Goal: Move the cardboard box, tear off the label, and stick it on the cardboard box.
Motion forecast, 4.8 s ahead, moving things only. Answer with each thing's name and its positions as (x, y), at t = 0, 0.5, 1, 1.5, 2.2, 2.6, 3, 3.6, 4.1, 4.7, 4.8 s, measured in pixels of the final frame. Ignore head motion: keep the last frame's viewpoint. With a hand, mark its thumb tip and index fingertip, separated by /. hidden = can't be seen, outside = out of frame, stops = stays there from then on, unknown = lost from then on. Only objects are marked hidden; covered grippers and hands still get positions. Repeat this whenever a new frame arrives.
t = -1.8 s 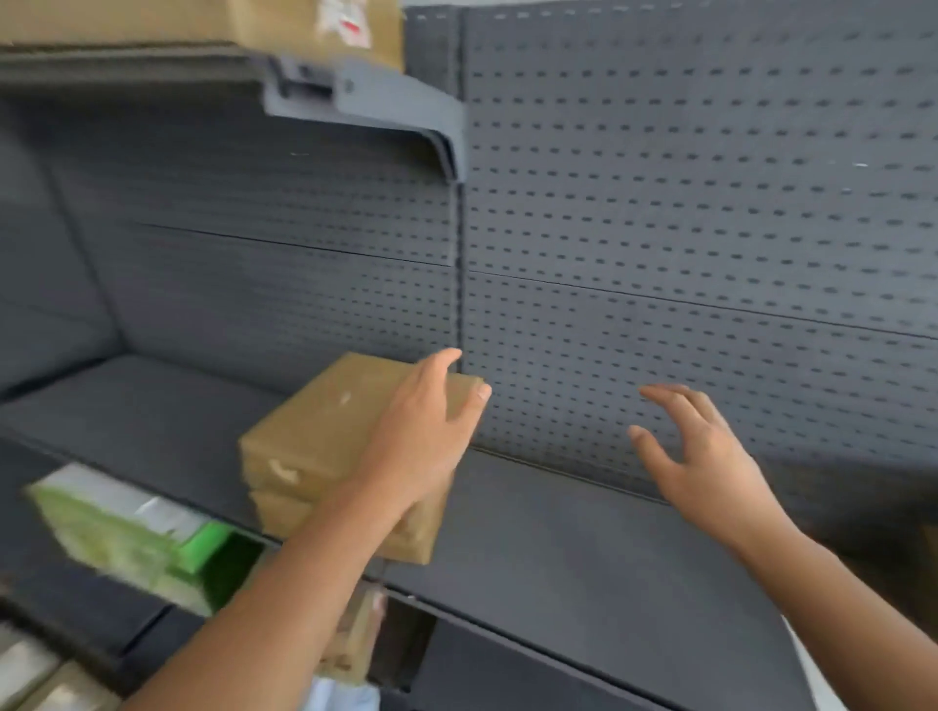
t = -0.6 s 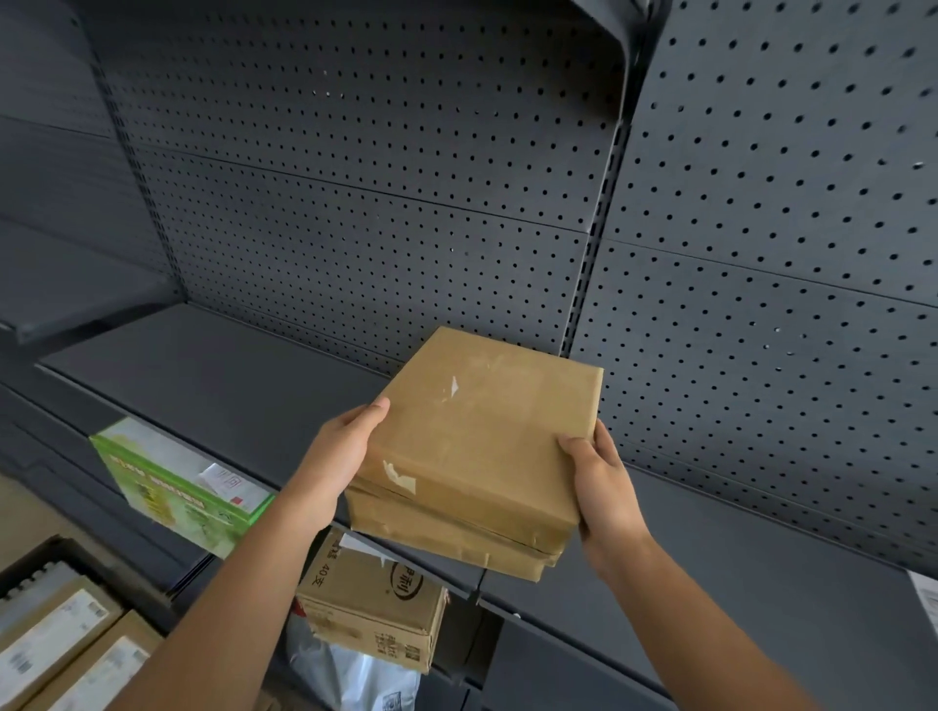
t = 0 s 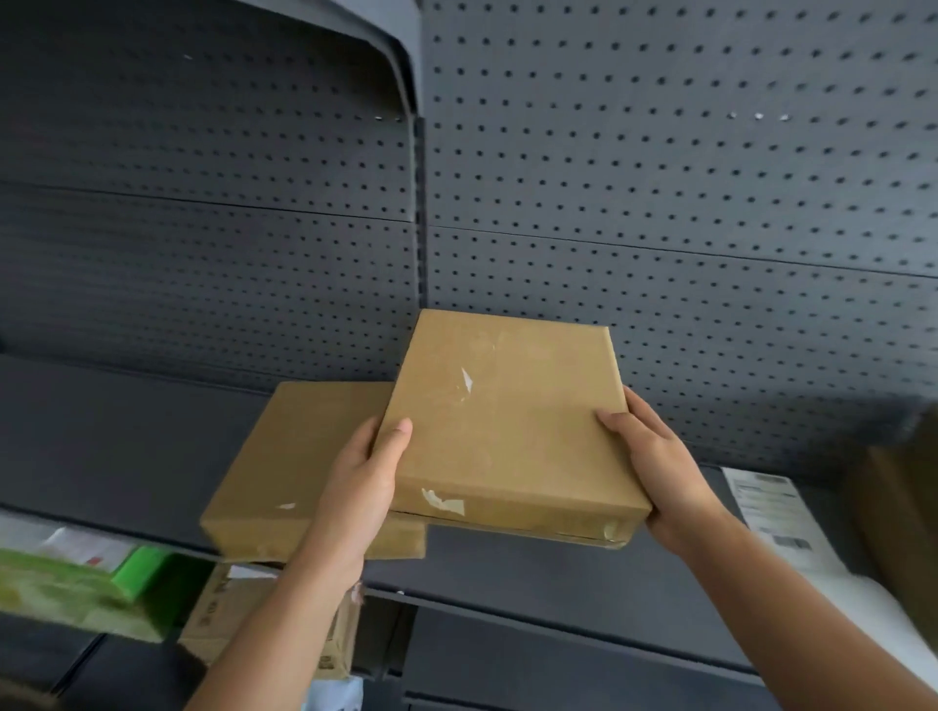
cardboard box with two white scuffs: (510, 422) (623, 506) (621, 519) (627, 526) stops
long white label backing strip: (828, 586) (828, 586) (828, 586) (844, 643) outside outside outside outside outside outside outside
left hand: (402, 414)/(405, 408) (530, 501)/(523, 490) (531, 516)/(514, 505) (680, 553)/(681, 521) outside outside outside outside outside outside outside
right hand: (603, 413)/(596, 386) (701, 495)/(698, 470) (703, 509)/(687, 498) (849, 630)/(829, 576) outside outside outside outside outside outside outside

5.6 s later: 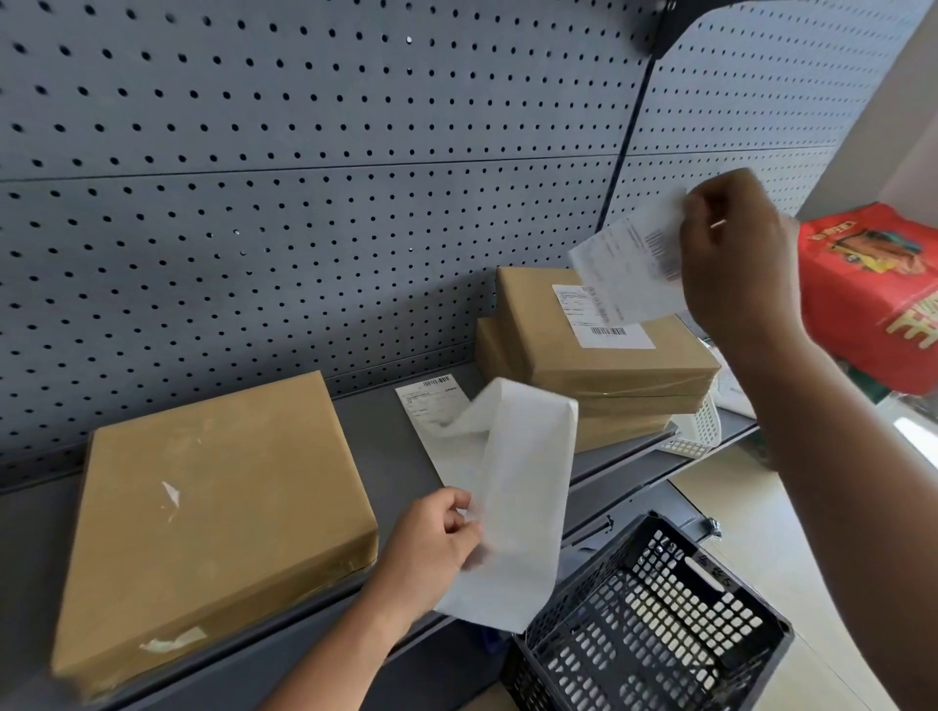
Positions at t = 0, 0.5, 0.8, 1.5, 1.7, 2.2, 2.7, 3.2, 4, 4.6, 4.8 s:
long white label backing strip: (506, 484) (474, 471) stops
white shipping label: (638, 264) (500, 374) (395, 407) (215, 447) (192, 469) (222, 483) (225, 486) (220, 491) stops
left hand: (478, 520)/(483, 508) (428, 414)/(463, 434) (372, 410)/(400, 397) (148, 458)/(186, 464) (137, 475)/(157, 496) (159, 489)/(152, 513) (175, 484)/(150, 507) (196, 459)/(199, 414) (187, 473)/(182, 422) (168, 516)/(163, 462) (182, 529)/(187, 466)
right hand: (704, 202)/(693, 207) (529, 365)/(523, 366) (397, 486)/(397, 477) (268, 417)/(264, 440) (247, 437)/(245, 456) (263, 447)/(267, 437) (270, 452)/(276, 437) (223, 458)/(220, 426) (245, 459)/(249, 418) (255, 493)/(260, 445) (225, 522)/(230, 469)

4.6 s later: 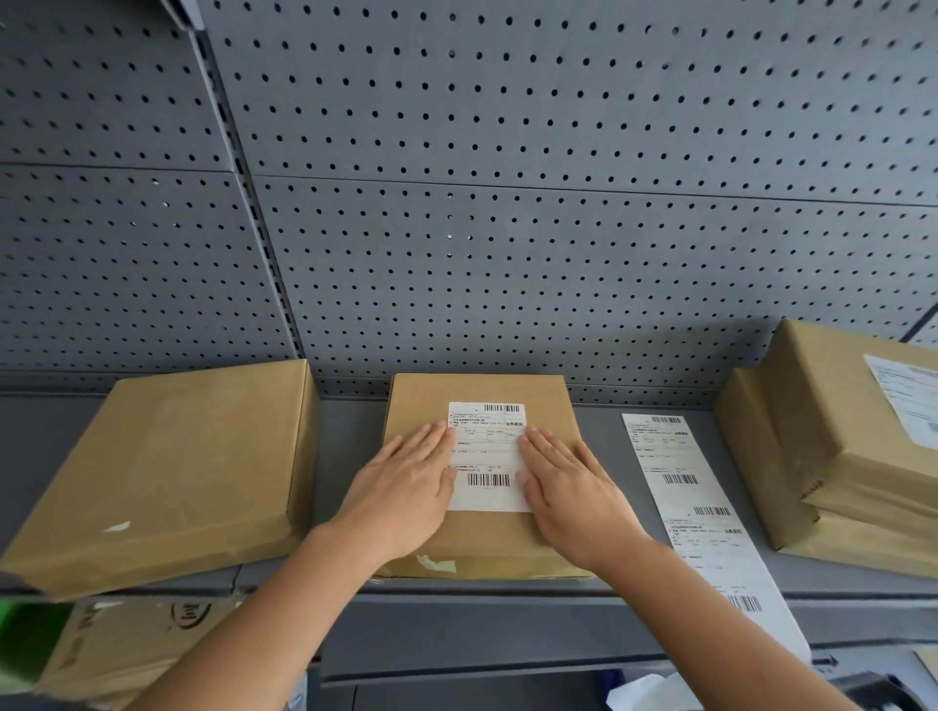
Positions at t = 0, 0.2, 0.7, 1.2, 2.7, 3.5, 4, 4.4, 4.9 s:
cardboard box with two white scuffs: (481, 472) (481, 472) (481, 472) (483, 478) outside outside stops
cardboard box with one small white scuff: (176, 472) (176, 472) (176, 472) (176, 472) (176, 472) (176, 472) (176, 472) (168, 473) (196, 463)
white shipping label: (487, 456) (487, 456) (487, 456) (488, 460) outside stops
left hand: (456, 463)/(454, 417) (475, 480)/(476, 428) (453, 520)/(441, 454) (414, 515)/(392, 486) outside/(882, 356) (502, 470)/(505, 439) outside/(8, 472) (43, 485)/(62, 488) (90, 479)/(97, 475)
right hand: (529, 472)/(520, 429) (507, 488)/(501, 442) (515, 542)/(522, 486) (574, 514)/(580, 489) outside (727, 500)/(721, 468) (351, 440)/(355, 409) (257, 448)/(298, 422) (311, 443)/(313, 428)

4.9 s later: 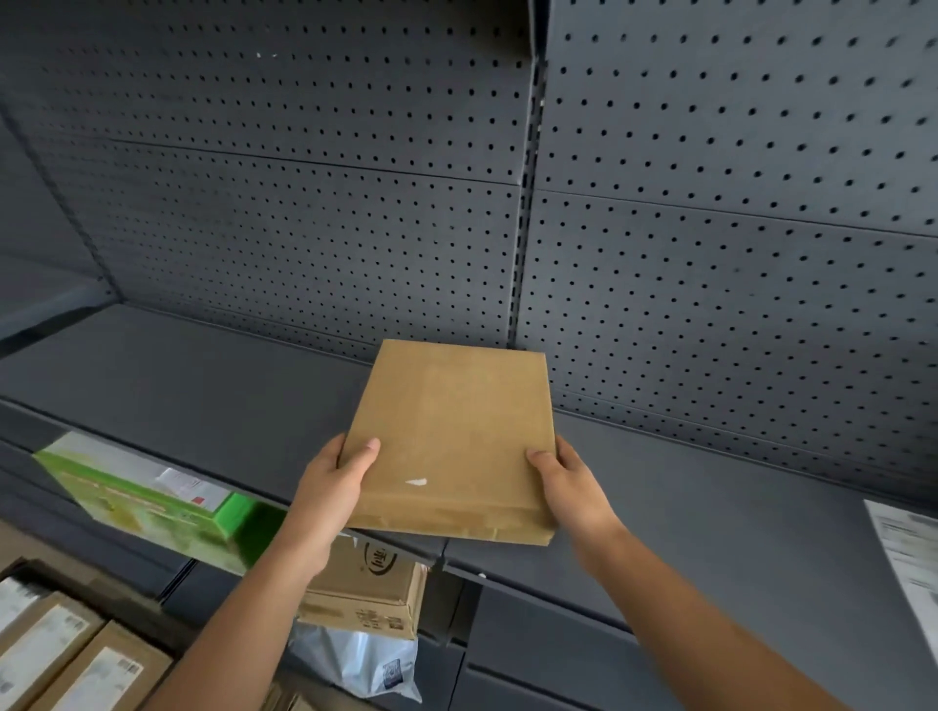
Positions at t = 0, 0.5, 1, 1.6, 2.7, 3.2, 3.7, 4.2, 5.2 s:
cardboard box with one small white scuff: (454, 440) (733, 493) (782, 550) stops
long white label backing strip: (909, 564) (909, 564) (909, 564) (909, 564) outside outside outside outside outside
left hand: (377, 432)/(376, 428) (646, 472)/(614, 451) (704, 529)/(662, 508) (886, 667)/(861, 616) outside outside outside outside outside
right hand: (544, 447)/(540, 431) (866, 529)/(846, 507) (903, 581)/(876, 565) outside outside outside outside outside outside

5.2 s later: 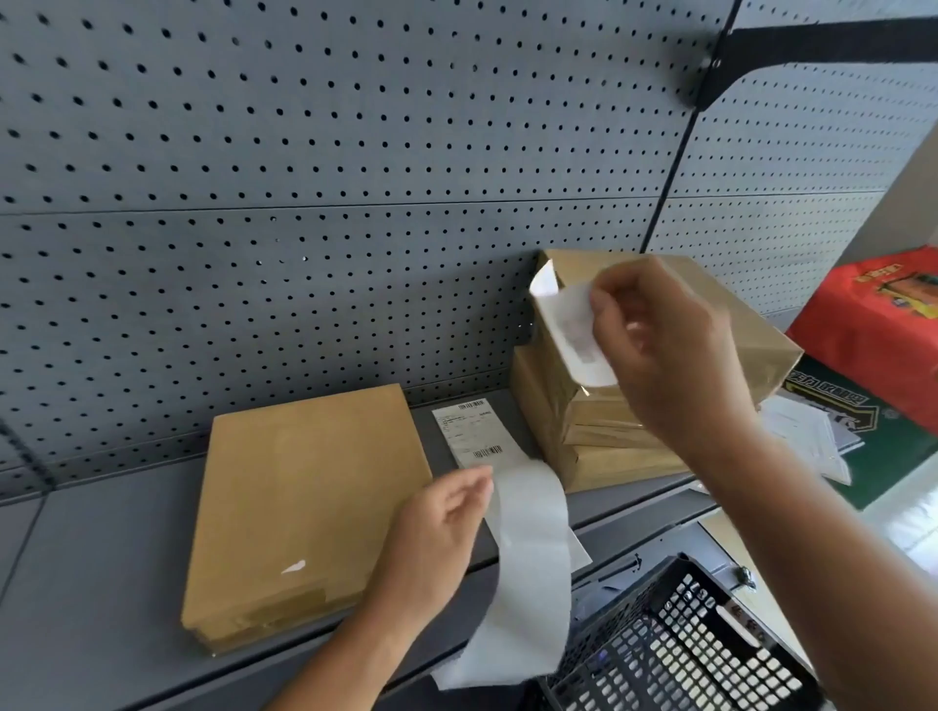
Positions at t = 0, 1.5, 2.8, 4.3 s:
white shipping label: (575, 325) (321, 463) (317, 475) (317, 475)
left hand: (482, 471)/(489, 455) (282, 458)/(269, 483) (282, 460)/(274, 421) (245, 561)/(226, 500)
right hand: (596, 310)/(590, 311) (353, 441)/(361, 454) (326, 456)/(331, 418) (394, 542)/(399, 480)

